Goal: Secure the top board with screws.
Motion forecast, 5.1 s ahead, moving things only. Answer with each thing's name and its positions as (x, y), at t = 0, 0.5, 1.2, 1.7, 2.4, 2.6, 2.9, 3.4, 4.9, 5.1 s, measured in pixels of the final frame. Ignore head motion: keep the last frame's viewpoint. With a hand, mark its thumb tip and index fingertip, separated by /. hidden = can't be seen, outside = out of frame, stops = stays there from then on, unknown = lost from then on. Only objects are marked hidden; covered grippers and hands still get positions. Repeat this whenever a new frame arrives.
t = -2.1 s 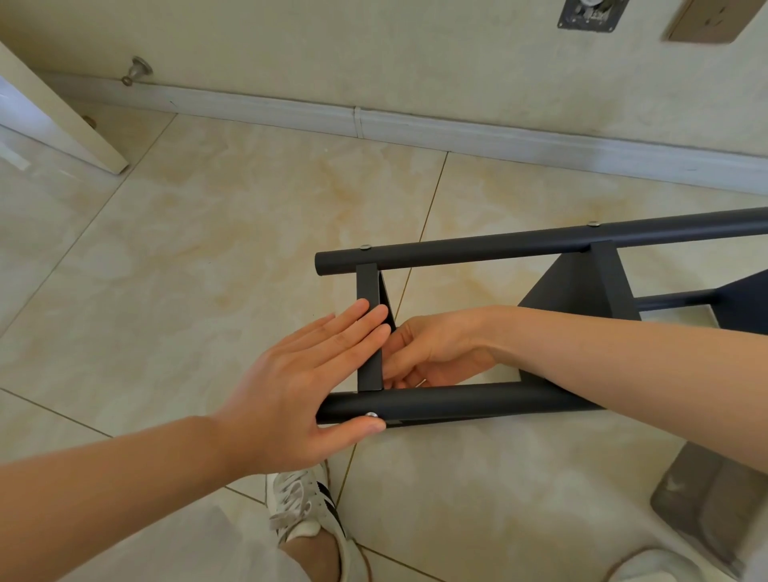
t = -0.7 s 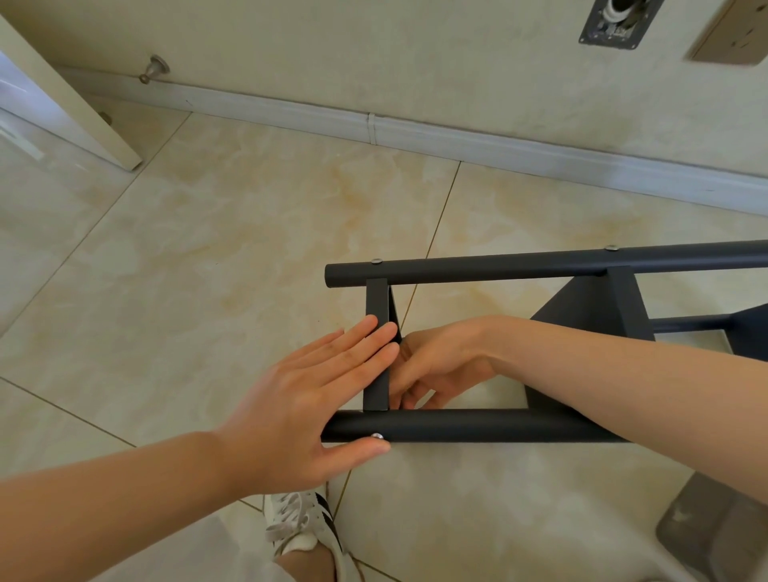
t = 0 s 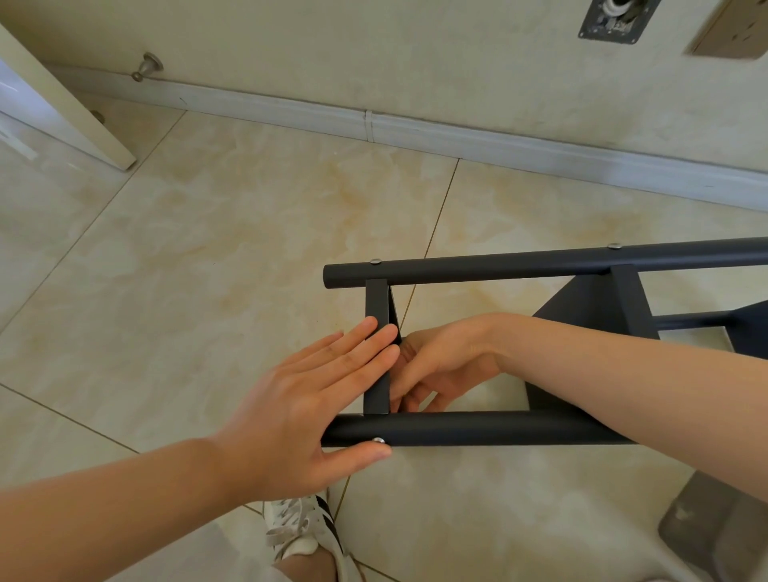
black three-tier shelf rack: (600, 348) (601, 349) (602, 347) (604, 355) (633, 393) (632, 394) (624, 391) (635, 374) outside outside
left hand: (393, 436)/(390, 343) (391, 437)/(390, 343) (393, 436)/(392, 341) (392, 437)/(398, 336) (385, 428)/(369, 377) (387, 421)/(308, 361) (391, 413)/(364, 375) (395, 396)/(353, 347) unknown
right hand: (382, 399)/(374, 414) (381, 400)/(373, 412) (383, 398)/(369, 410) (382, 395)/(374, 406) (549, 423)/(520, 393) (587, 436)/(540, 399) (578, 419)/(526, 388) (587, 393)/(533, 363) outside outside

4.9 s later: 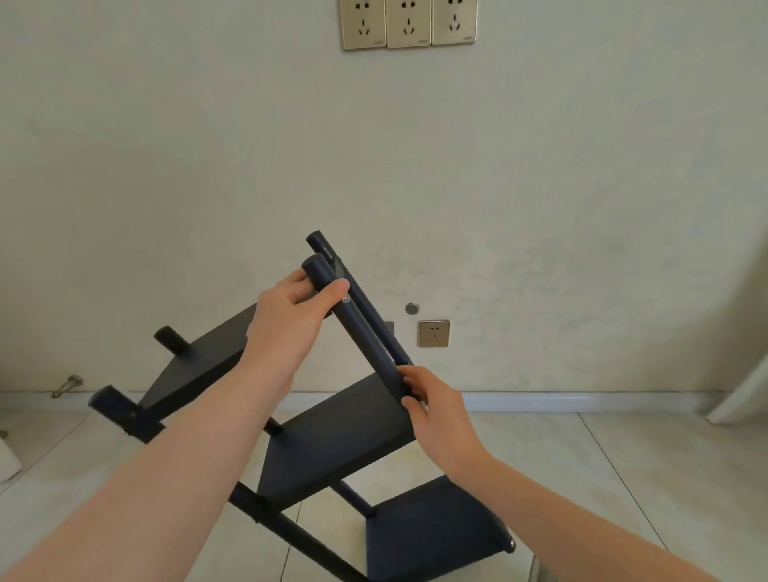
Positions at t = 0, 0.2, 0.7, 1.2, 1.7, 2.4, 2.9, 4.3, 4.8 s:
black three-tier shelf rack: (336, 438) (333, 439) (343, 469) (351, 470) (378, 459) (390, 473) (386, 487) (428, 473) (435, 475)
left hand: (344, 278)/(345, 280) (364, 281)/(361, 293) (366, 337)/(371, 327) (365, 352)/(366, 329) (350, 330)/(350, 306) (308, 295)/(326, 288) (287, 308)/(292, 292) (450, 417)/(448, 399) (459, 420)/(463, 405)
right hand: (404, 397)/(393, 367) (394, 421)/(390, 396) (427, 384)/(430, 370) (423, 378)/(425, 351) (442, 377)/(450, 360) (447, 400)/(455, 379) (413, 385)/(425, 360) (536, 532)/(553, 550) outside

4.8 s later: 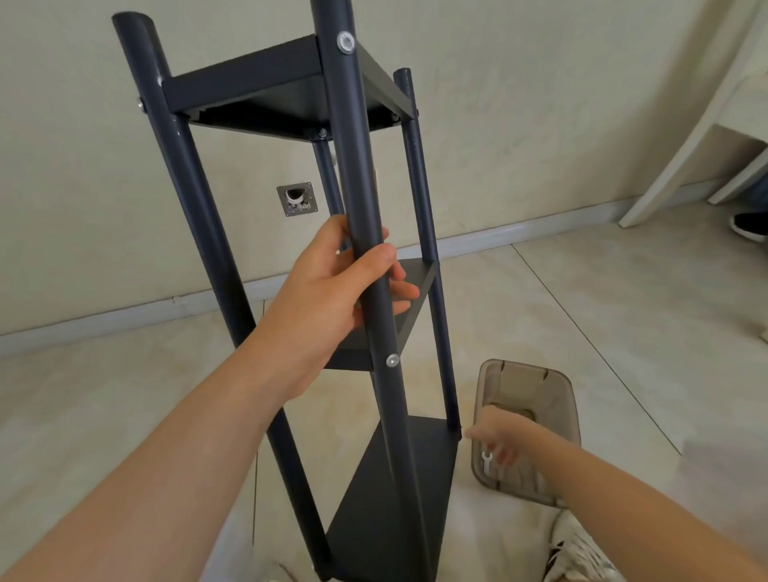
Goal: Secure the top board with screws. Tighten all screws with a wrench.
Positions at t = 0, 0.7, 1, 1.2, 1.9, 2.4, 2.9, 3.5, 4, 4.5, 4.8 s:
black three-tier shelf rack: (366, 318) (330, 328) (309, 345) (309, 347) (332, 339) (327, 335) (296, 333) (276, 332) (279, 333) (312, 329) (330, 332)
small silver wrench: (487, 462) (487, 462) (487, 462) (487, 462) (487, 462) (449, 486) (435, 428) (405, 306) (358, 213) (350, 179) (326, 149)
left hand: (386, 248)/(388, 229) (341, 256)/(340, 232) (322, 266)/(322, 242) (323, 268)/(322, 244) (346, 260)/(340, 247) (334, 256)/(332, 244) (290, 229)/(298, 241) (275, 221)/(280, 258) (263, 221)/(261, 250) (302, 219)/(295, 262) (306, 229)/(304, 273)
right hand: (467, 431)/(482, 431) (446, 461)/(456, 446) (444, 497)/(448, 483) (464, 485)/(463, 481) (451, 502)/(457, 491) (460, 495)/(456, 490) (472, 450)/(470, 452) (411, 310)/(411, 311) (370, 245)/(362, 245) (358, 205)/(339, 221) (344, 176)/(319, 200)

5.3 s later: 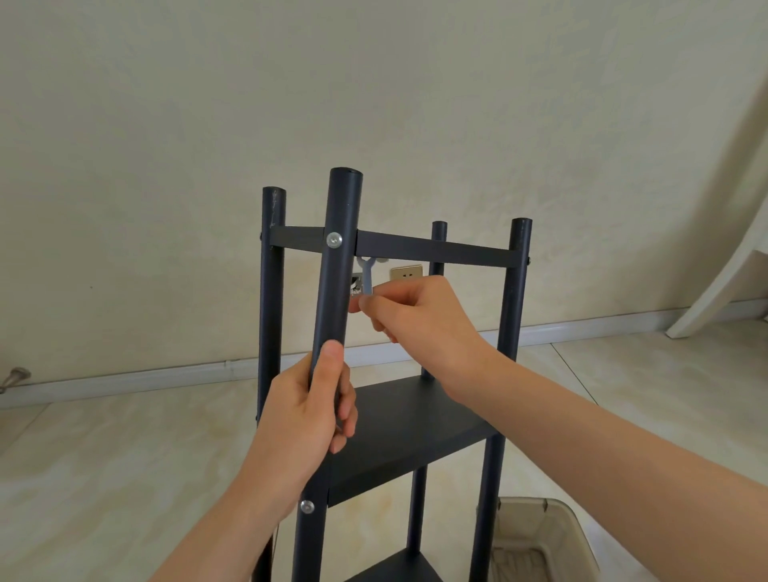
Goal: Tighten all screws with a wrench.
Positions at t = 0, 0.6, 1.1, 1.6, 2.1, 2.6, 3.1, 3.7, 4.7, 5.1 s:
black three-tier shelf rack: (384, 432) (381, 431) (373, 432) (363, 429) (360, 424) (360, 429) (353, 432) stops
small silver wrench: (367, 280) (353, 268) (339, 269) (325, 265) (331, 269) (320, 269) (315, 266) (319, 280) (322, 267) (319, 266)
left hand: (336, 341)/(350, 404) (322, 340)/(339, 411) (312, 342)/(330, 415) (293, 332)/(315, 404) (288, 322)/(307, 399) (284, 328)/(305, 403) (292, 335)/(309, 402) stops
right hand: (363, 294)/(344, 306) (346, 284)/(353, 318) (325, 280)/(319, 306) (318, 270)/(317, 300) (328, 287)/(330, 313) (315, 277)/(317, 317) (310, 275)/(309, 306) (313, 292)/(314, 326) (315, 274)/(313, 302) (315, 269)/(317, 302)

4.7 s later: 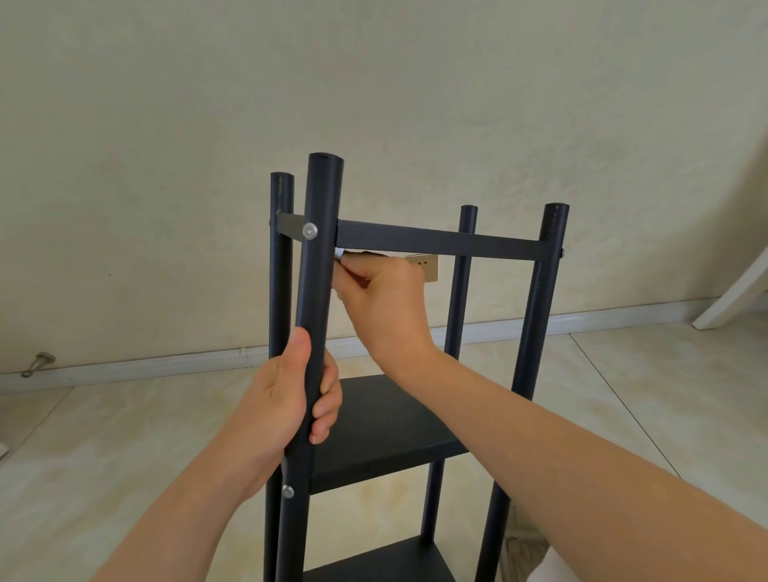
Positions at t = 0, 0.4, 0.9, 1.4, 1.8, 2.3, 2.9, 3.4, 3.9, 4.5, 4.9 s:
black three-tier shelf rack: (378, 426) (374, 426) (384, 423) (384, 416) (363, 411) (323, 423) (317, 435) (321, 440) (324, 446) (372, 454) (420, 465)
small silver wrench: (340, 253) (336, 252) (399, 276) (522, 273) (502, 275) (441, 289) (418, 298) (386, 298) (366, 290) (394, 270) (406, 264)
left hand: (310, 325)/(325, 397) (305, 322)/(322, 394) (317, 322)/(328, 391) (339, 355)/(314, 370) (286, 345)/(266, 356) (216, 338)/(204, 342) (206, 343)/(194, 344) (253, 380)/(202, 348) (400, 358)/(399, 363) (424, 357)/(406, 387) (409, 340)/(411, 391)
right hand: (332, 260)/(330, 290) (331, 255)/(334, 289) (397, 291)/(401, 317) (515, 284)/(511, 301) (489, 292)/(478, 294) (436, 310)/(419, 311) (410, 320)/(391, 317) (374, 323)/(352, 322) (357, 314)/(332, 312) (382, 300)/(365, 301) (396, 294)/(376, 293)

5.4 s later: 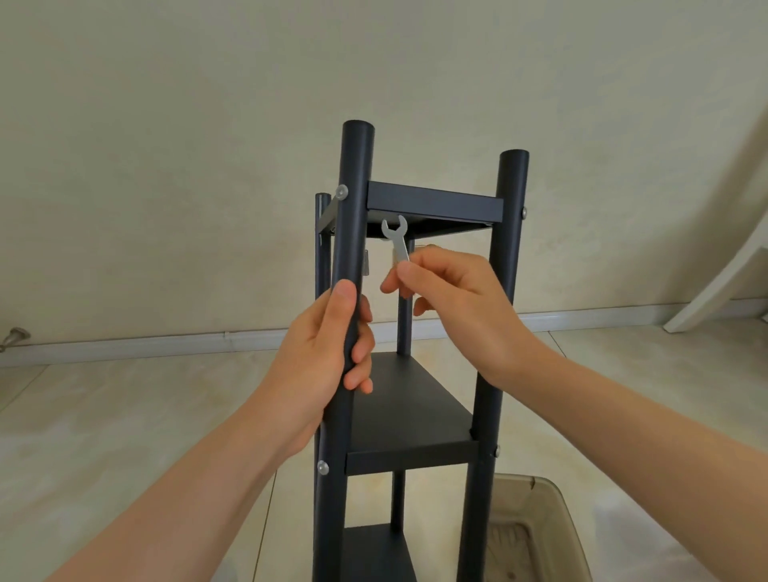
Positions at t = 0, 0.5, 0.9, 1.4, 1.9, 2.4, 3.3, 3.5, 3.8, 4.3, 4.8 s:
small silver wrench: (400, 245) (386, 230) (385, 227) (384, 225) (376, 224) (380, 233) (396, 227) (392, 227) (387, 221) (369, 234) (382, 227)
left hand: (352, 279)/(379, 325) (359, 279)/(383, 331) (360, 280)/(381, 332) (351, 280)/(374, 336) (357, 278)/(374, 338) (349, 278)/(369, 340) (367, 280)/(381, 340) (367, 280)/(383, 341) (367, 279)/(383, 339) (351, 274)/(369, 334) (350, 280)/(367, 335)
right hand: (401, 266)/(381, 292) (388, 244)/(369, 265) (383, 239)/(382, 268) (380, 237)/(364, 255) (368, 232)/(361, 264) (376, 242)/(373, 278) (386, 236)/(388, 281) (382, 235)/(373, 271) (382, 230)/(377, 269) (369, 245)/(373, 281) (381, 232)/(385, 271)

